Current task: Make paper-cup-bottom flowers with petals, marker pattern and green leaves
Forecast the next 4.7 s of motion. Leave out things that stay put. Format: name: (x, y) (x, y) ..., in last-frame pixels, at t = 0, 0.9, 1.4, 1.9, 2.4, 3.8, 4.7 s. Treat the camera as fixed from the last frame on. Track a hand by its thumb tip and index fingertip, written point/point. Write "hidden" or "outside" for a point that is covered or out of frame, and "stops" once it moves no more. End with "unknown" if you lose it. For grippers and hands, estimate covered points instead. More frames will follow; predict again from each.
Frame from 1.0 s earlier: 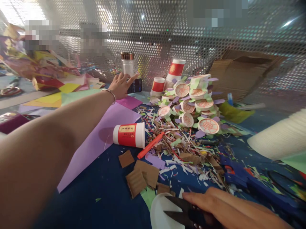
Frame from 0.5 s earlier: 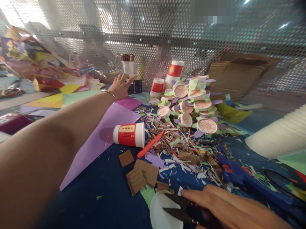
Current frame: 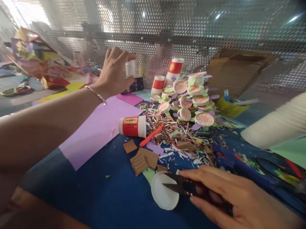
white paper cup bottom: (165, 190) (166, 164) (163, 146) (162, 153) (163, 157) (159, 155) (164, 161)
black thread snips: (186, 186) (200, 153) (187, 146) (182, 157) (180, 156) (180, 156) (186, 159)
left hand: (132, 76)/(135, 60) (168, 195)/(165, 166) (174, 178)/(157, 140) (178, 188)/(152, 149) (180, 190)/(152, 153) (173, 182)/(152, 155) (176, 184)/(158, 161)
right hand: (193, 195)/(178, 174) (197, 158)/(191, 148) (185, 152)/(182, 148) (179, 160)/(177, 158) (179, 161)/(177, 164) (181, 164)/(178, 169) (185, 166)/(179, 166)

